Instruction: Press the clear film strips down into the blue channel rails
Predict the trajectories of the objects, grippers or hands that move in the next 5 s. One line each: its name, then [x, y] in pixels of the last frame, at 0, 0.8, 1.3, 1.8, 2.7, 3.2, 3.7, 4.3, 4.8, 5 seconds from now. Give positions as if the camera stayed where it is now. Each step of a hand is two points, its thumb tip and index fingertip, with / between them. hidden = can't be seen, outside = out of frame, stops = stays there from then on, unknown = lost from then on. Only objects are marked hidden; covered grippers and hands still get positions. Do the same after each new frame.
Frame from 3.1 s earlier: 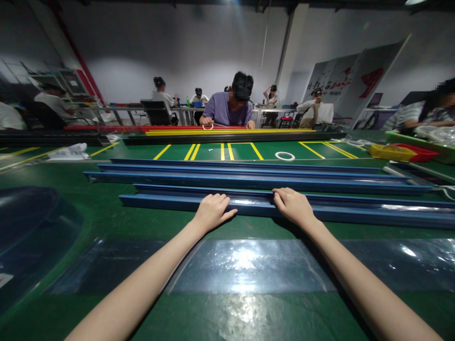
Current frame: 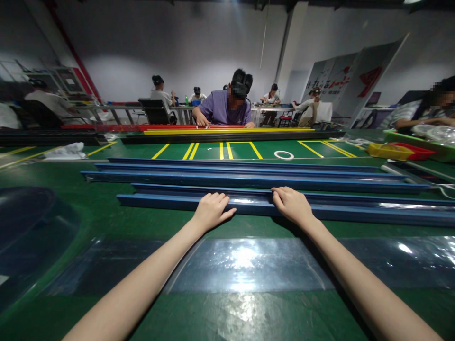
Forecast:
blue channel rail: [287, 206] [287, 206] [287, 206] [287, 206] [287, 206] [287, 206] [287, 206] [284, 206] [278, 212] [276, 217]
right hand: [275, 193]/[271, 194] [275, 194]/[270, 194] [275, 194]/[271, 194] [275, 194]/[271, 194] [270, 194]/[271, 195] [248, 189]/[250, 192] [241, 192]/[243, 195] [242, 198]/[244, 196] [248, 206]/[247, 198] [251, 211]/[250, 201]

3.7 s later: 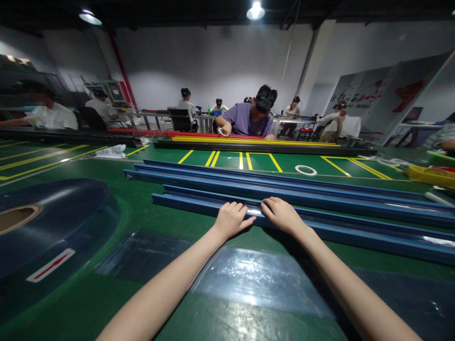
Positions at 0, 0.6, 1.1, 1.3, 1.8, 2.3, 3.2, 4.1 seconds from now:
blue channel rail: [307, 223] [306, 224] [299, 229] [296, 234] [291, 233] [287, 234] stops
left hand: [254, 218]/[243, 216] [253, 221]/[243, 216] [222, 225]/[215, 217] [216, 230]/[208, 220] [198, 229]/[192, 219] [198, 228]/[189, 222] stops
right hand: [263, 204]/[263, 208] [263, 210]/[264, 208] [269, 219]/[267, 211] [272, 225]/[270, 215] [251, 214]/[261, 219] [222, 216]/[227, 216] stops

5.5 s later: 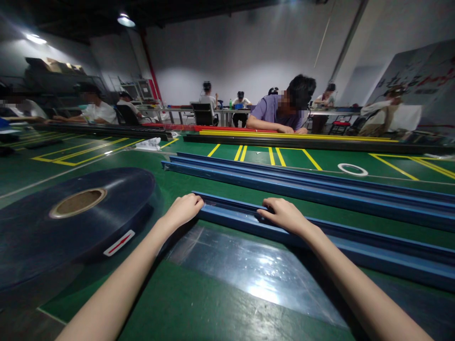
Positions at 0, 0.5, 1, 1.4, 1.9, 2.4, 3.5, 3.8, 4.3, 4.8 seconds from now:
blue channel rail: [333, 241] [354, 243] [384, 254] [410, 261] outside [372, 232] [340, 207] [331, 201] [322, 194] [322, 188]
left hand: [202, 200]/[201, 209] [194, 193]/[190, 200] [283, 227]/[279, 213] [344, 257]/[327, 219] [314, 241]/[304, 213] [263, 213]/[260, 195] [243, 193]/[243, 175] [244, 192]/[243, 174] [241, 187]/[241, 171] [258, 174]/[254, 165]
right hand: [258, 210]/[266, 215] [260, 207]/[263, 210] [329, 219]/[331, 225] [350, 231]/[343, 225] [391, 247]/[378, 227] [386, 247]/[384, 222] [355, 221]/[353, 199] [351, 215]/[350, 196] [339, 205]/[340, 189] [340, 183]/[336, 178]

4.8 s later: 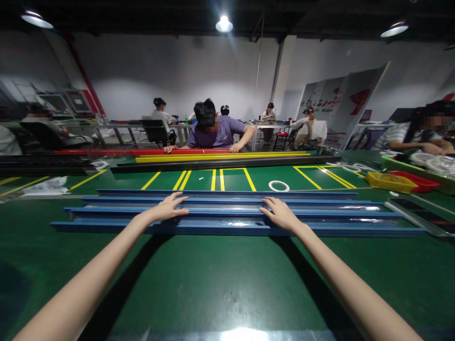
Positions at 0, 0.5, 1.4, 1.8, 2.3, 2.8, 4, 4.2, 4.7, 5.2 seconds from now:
blue channel rail: [227, 198] [228, 199] [231, 196] [229, 187] [235, 232] [237, 251] [213, 254] [195, 257] [137, 263] [98, 268]
left hand: [187, 212]/[187, 199] [226, 196]/[223, 191] [227, 194]/[224, 189] [223, 187]/[220, 176] [217, 236]/[211, 214] [211, 257]/[204, 235] [246, 242]/[242, 240] [229, 243]/[228, 239] [169, 243]/[177, 235] [189, 245]/[195, 236]
right hand: [261, 209]/[261, 201] [250, 198]/[252, 191] [249, 193]/[253, 192] [251, 188]/[257, 181] [254, 236]/[260, 215] [246, 261]/[252, 236] [284, 245]/[280, 237] [290, 246]/[287, 239] [292, 249]/[288, 244] [257, 249]/[260, 248]

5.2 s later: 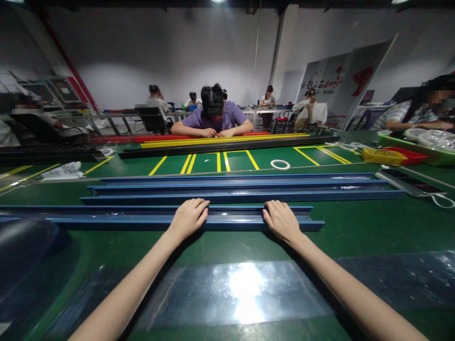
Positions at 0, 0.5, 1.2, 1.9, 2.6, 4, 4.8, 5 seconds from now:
blue channel rail: [142, 218] [119, 219] [128, 226] [146, 238] stops
clear film strip: [296, 288] [296, 288] [307, 285] [303, 284] [297, 280] [295, 241] [287, 223] [287, 220]
left hand: [207, 209]/[210, 203] [228, 209]/[227, 207] [233, 218]/[238, 212] [281, 262]/[279, 257] [275, 252]/[265, 250] [247, 239]/[239, 239] [223, 198]/[212, 201] [215, 192]/[202, 195]
right hand: [264, 210]/[266, 211] [237, 211]/[239, 206] [290, 278]/[284, 261] [287, 267]/[289, 257] [283, 254]/[285, 256] [291, 219]/[289, 221] [279, 225]/[276, 208] [284, 219]/[278, 206]

